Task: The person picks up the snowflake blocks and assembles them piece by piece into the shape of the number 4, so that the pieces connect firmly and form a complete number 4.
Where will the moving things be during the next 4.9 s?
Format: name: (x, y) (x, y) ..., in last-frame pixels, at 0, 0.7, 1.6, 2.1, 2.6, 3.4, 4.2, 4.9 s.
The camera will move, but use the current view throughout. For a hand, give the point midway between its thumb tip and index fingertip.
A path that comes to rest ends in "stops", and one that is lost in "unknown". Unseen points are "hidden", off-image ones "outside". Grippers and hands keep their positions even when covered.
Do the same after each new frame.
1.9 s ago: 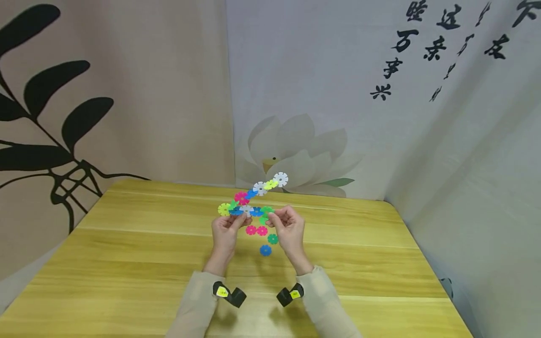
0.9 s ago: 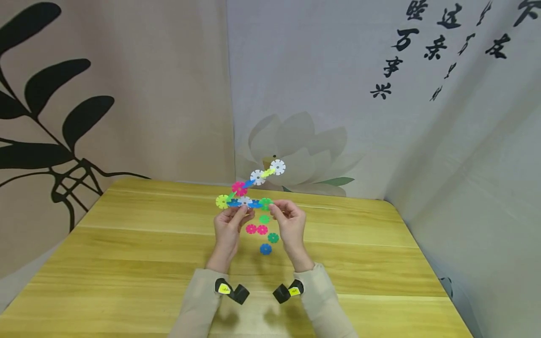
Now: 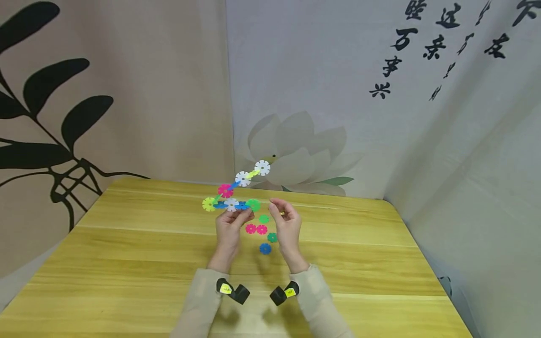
multicolored snowflake block assembly: (232, 200) (220, 200) (219, 199) (219, 199) (224, 204) (228, 205) stops
yellow snowflake block: hidden (279, 217) (281, 217) (283, 220) (280, 218) (263, 213) (261, 215) (258, 212)
left hand: (244, 209) (235, 207) (233, 206) (233, 207) (237, 212) (241, 214) (243, 219) (241, 214)
right hand: (265, 203) (278, 212) (275, 217) (280, 218) (277, 220) (263, 215) (260, 216) (258, 214)

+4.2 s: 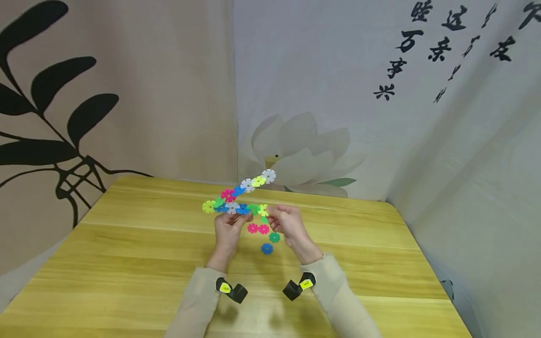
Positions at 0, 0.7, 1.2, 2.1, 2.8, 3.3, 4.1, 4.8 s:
dark green snowflake block: (275, 238) (275, 238) (275, 238) (276, 236) (279, 222) (278, 209) (275, 211) (270, 208)
right hand: (262, 212) (260, 210) (268, 224) (270, 237) (276, 221) (276, 209) (271, 211) (268, 208)

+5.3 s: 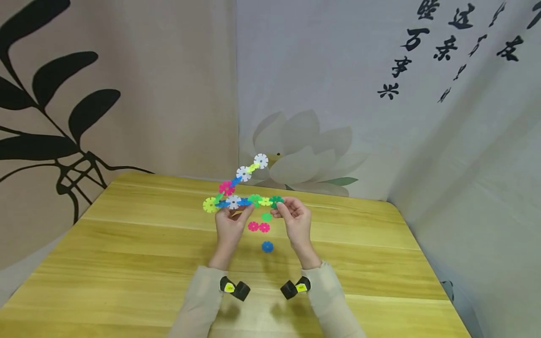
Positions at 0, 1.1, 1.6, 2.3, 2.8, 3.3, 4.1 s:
multicolored snowflake block assembly: (234, 199) (239, 209) stops
blue snowflake block: (268, 247) (268, 247) (268, 247) (268, 247) (268, 247) (270, 237) (269, 211)
right hand: (272, 203) (275, 199) (274, 201) (263, 241) (263, 248) (266, 235) (265, 215)

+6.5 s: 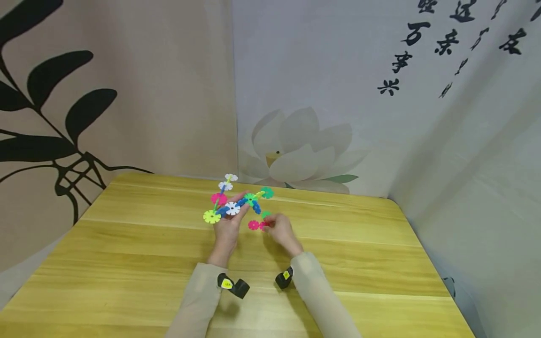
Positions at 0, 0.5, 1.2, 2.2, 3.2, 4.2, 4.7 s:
multicolored snowflake block assembly: (232, 206) (233, 206) (234, 207) (236, 207) (235, 203) (234, 203) (241, 197)
yellow snowflake block: (259, 194) (260, 195) (260, 197) (261, 197) (265, 197) (265, 196) (272, 198)
dark green snowflake block: (267, 192) (268, 194) (267, 195) (269, 195) (273, 195) (274, 195) (284, 197)
left hand: (243, 198) (244, 198) (244, 200) (246, 200) (249, 198) (249, 196) (254, 200)

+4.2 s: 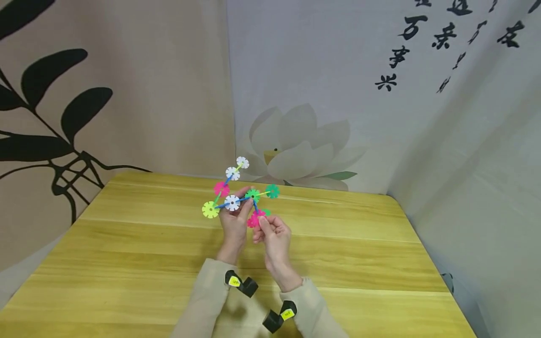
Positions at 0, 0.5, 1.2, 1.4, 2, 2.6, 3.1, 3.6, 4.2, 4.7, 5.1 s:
dark green snowflake block: (272, 192) (282, 194) (274, 196) (272, 198) (272, 202) (270, 201) (270, 201) (276, 204) hidden hidden hidden
light green snowflake block: (267, 213) (267, 213) (267, 213) (267, 213) (266, 212) (267, 214) (271, 216) (284, 194) (263, 196) (258, 196) (259, 194)
left hand: (247, 193) (252, 197) (247, 200) (245, 201) (243, 203) (241, 203) (243, 204) (247, 207) stops
right hand: (255, 220) (257, 217) (258, 220) (264, 215) (259, 214) (261, 215) (268, 212) (281, 193) (263, 191) (257, 192) (254, 193)

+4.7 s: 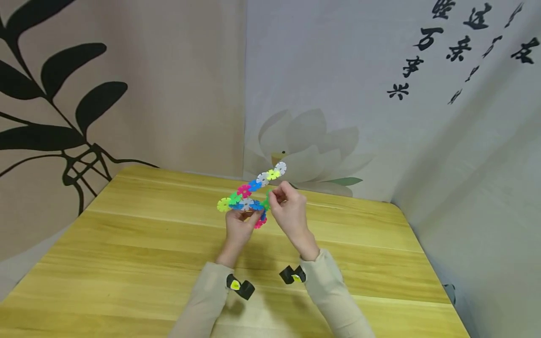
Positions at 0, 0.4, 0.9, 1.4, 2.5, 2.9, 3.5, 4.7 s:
multicolored snowflake block assembly: (247, 201) (246, 200) (250, 201) (247, 204) (245, 205) (236, 201) stops
dark green snowflake block: hidden hidden (285, 213) (283, 220) (282, 219) (277, 209) stops
blue snowflake block: (264, 215) (263, 214) (267, 217) (263, 221) (262, 223) (254, 217) stops
pink snowflake block: (263, 220) (263, 220) (266, 224) (262, 228) (260, 230) (253, 225) stops
light green snowflake block: (269, 197) (269, 195) (274, 196) (273, 201) (270, 201) (259, 196) stops
pink snowflake block: (258, 224) (258, 224) (258, 224) (258, 224) (258, 224) (258, 224) (261, 222) (284, 201)
right hand: (267, 193) (264, 194) (268, 197) (267, 204) (269, 200) (263, 212) (251, 223) (277, 202)

